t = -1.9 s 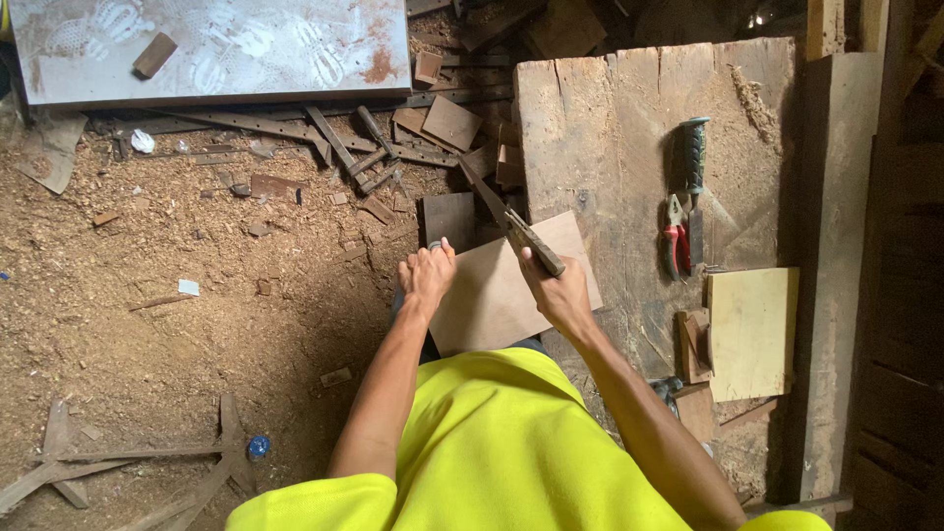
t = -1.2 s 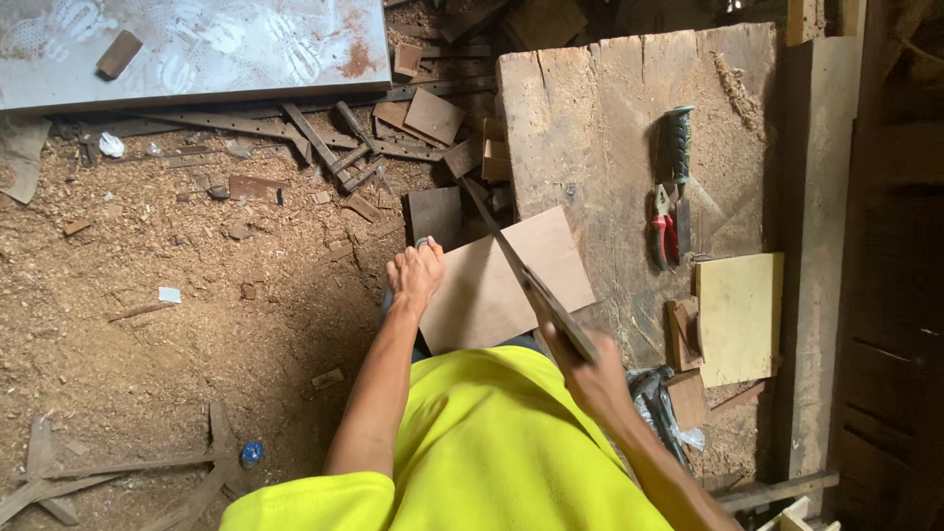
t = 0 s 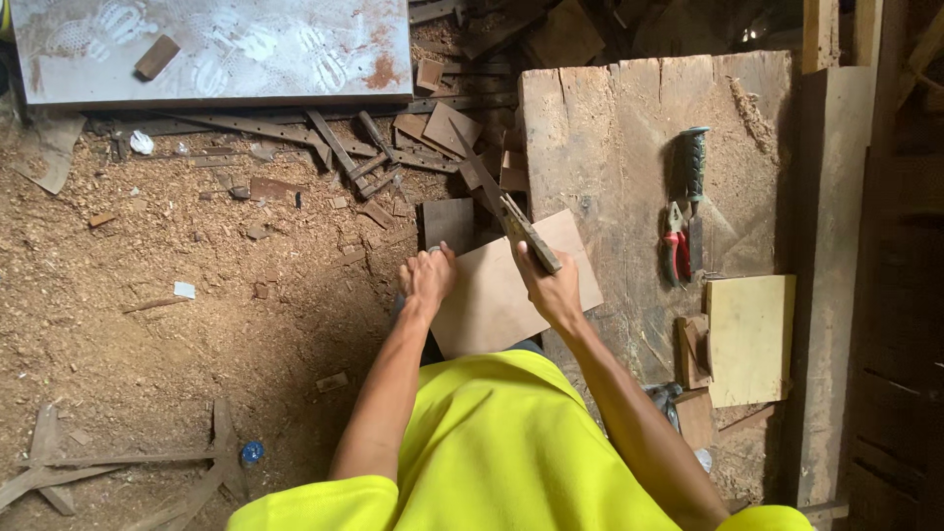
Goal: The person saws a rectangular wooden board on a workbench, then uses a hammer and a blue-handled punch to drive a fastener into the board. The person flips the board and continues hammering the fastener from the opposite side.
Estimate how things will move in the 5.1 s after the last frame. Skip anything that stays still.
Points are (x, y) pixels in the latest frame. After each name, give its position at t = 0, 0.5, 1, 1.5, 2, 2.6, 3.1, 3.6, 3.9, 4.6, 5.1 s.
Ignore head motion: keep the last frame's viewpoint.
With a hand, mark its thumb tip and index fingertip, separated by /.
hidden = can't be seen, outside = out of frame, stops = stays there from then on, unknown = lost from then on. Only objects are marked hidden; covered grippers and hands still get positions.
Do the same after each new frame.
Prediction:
hand saw with wooden handle: (503, 207) (510, 223) (539, 294) (534, 304) (516, 227) (506, 228) (512, 227) (515, 264) (514, 249) (548, 304) (504, 225)
right hand: (521, 244)/(523, 272) (524, 263)/(532, 295) (560, 360)/(558, 379) (561, 363)/(578, 402) (544, 278)/(545, 305) (520, 268)/(527, 300) (530, 266)/(533, 294) (538, 317)/(542, 346) (535, 299)/(540, 332) (576, 367)/(574, 392) (511, 260)/(518, 289)

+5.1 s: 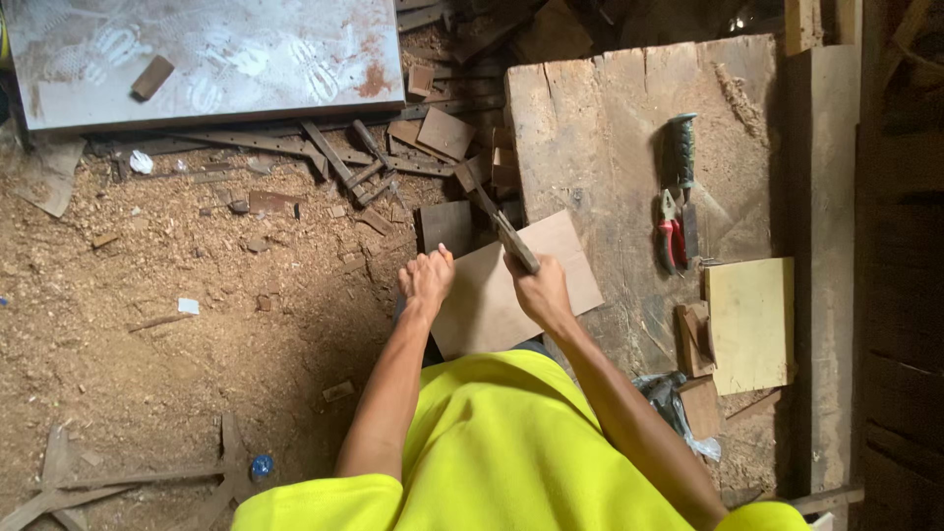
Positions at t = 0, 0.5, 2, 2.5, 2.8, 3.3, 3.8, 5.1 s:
hand saw with wooden handle: (499, 220) (530, 275) (534, 271) (521, 255) (554, 301) (534, 285) (500, 236) (539, 300)
left hand: (442, 247)/(438, 274) (437, 248)/(437, 272) (442, 247)/(439, 281) (478, 280)/(445, 283) (478, 281)/(439, 292) (475, 278)/(439, 287) (476, 285)/(440, 286) (471, 277)/(436, 286)
right hand: (509, 255)/(518, 283) (550, 323)/(557, 345) (558, 321)/(558, 339) (536, 297)/(541, 320) (586, 362)/(583, 377) (578, 364)/(567, 362) (504, 267)/(514, 289) (567, 357)/(590, 394)

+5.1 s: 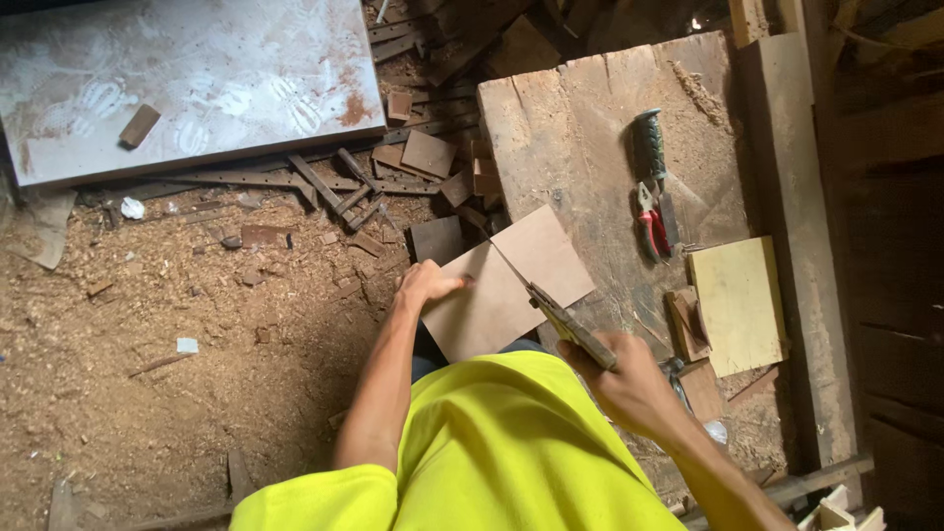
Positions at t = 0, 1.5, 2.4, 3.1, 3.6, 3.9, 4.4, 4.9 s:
hand saw with wooden handle: (534, 294) (511, 260) (531, 287) (518, 268) (486, 219) (540, 274) (489, 217) (543, 280)
right hand: (566, 347)/(592, 381) (538, 308)/(540, 326) (562, 340)/(573, 367) (545, 317)/(551, 334) (487, 239)/(499, 268) (572, 322)/(572, 340) (495, 232)/(506, 262) (575, 325)/(578, 347)

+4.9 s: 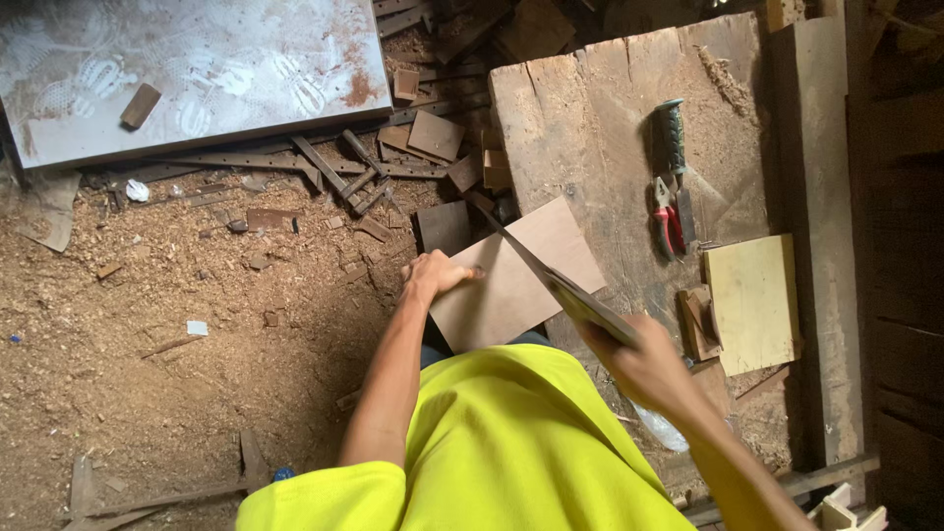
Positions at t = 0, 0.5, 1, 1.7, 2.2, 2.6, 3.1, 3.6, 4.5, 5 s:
hand saw with wooden handle: (556, 283) (539, 274) (509, 224) (503, 230) (568, 307) (490, 215) (547, 264) (524, 263) (506, 233) (559, 289)
left hand: (483, 274)/(448, 281) (479, 271)/(447, 281) (478, 273)/(442, 280) (478, 271)/(438, 269) (473, 270)/(439, 270) (471, 265)/(436, 270) (458, 232)/(446, 240) (461, 251)/(444, 259) (471, 283)/(454, 229) (471, 275)/(448, 278)
right hand: (589, 331)/(592, 352) (559, 317)/(572, 346) (520, 243)/(520, 265) (506, 254)/(515, 278) (606, 354)/(610, 373) (499, 237)/(495, 252) (572, 311)/(581, 336) (542, 308)/(559, 335) (508, 259)/(524, 286) (590, 345)/(601, 375)

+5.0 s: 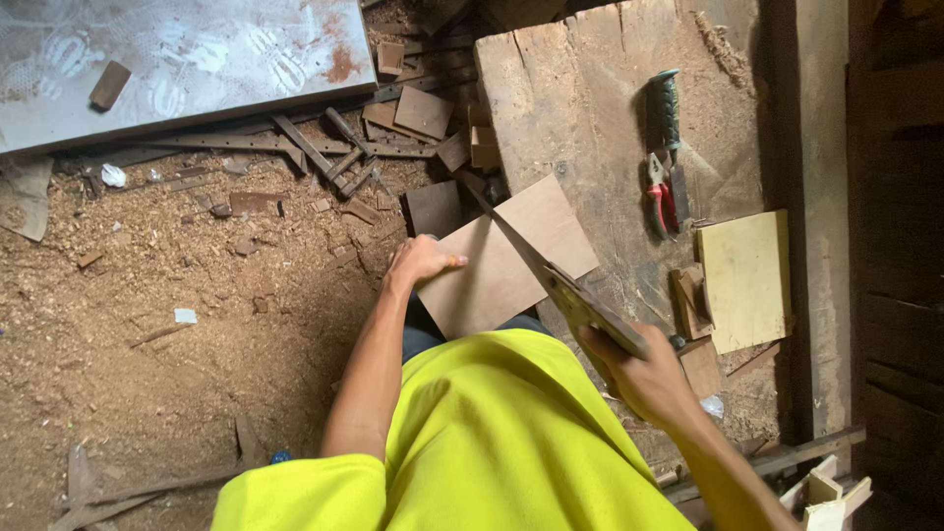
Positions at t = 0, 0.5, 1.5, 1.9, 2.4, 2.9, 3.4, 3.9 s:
hand saw with wooden handle: (553, 279) (509, 246) (550, 276) (487, 225) (498, 233) (539, 286) (476, 210) (495, 234)
right hand: (586, 336)/(597, 366) (525, 290)/(549, 318) (596, 336)/(592, 346) (492, 259)/(511, 281) (522, 276)/(534, 299) (586, 339)/(587, 361) (485, 238)/(496, 258) (513, 271)/(529, 297)

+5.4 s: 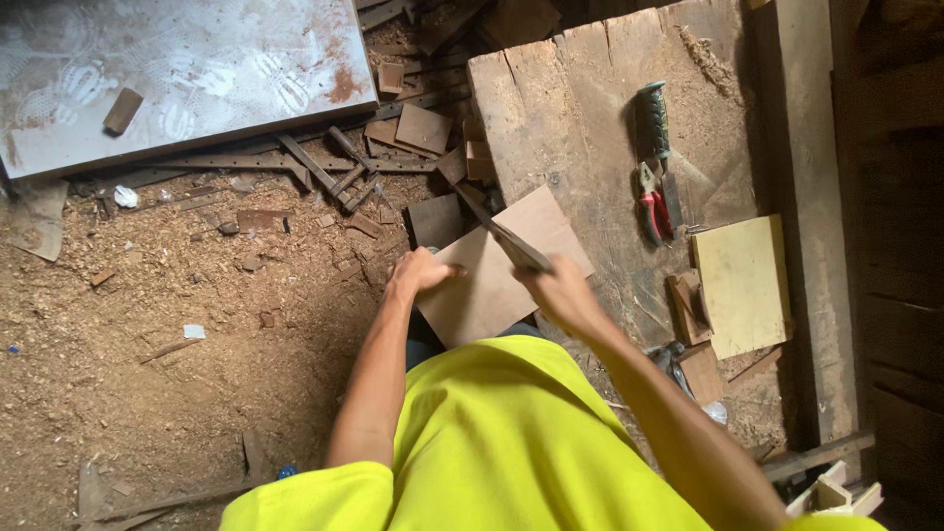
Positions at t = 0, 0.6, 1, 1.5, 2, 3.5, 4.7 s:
hand saw with wooden handle: (500, 236) (547, 284) (535, 253) (489, 223) (548, 261) (557, 212) (504, 238)
right hand: (516, 270)/(531, 294) (580, 338)/(600, 369) (565, 285)/(559, 291) (517, 245)/(531, 229) (609, 274)/(622, 249) (659, 227)/(679, 217) (556, 261)/(566, 253)

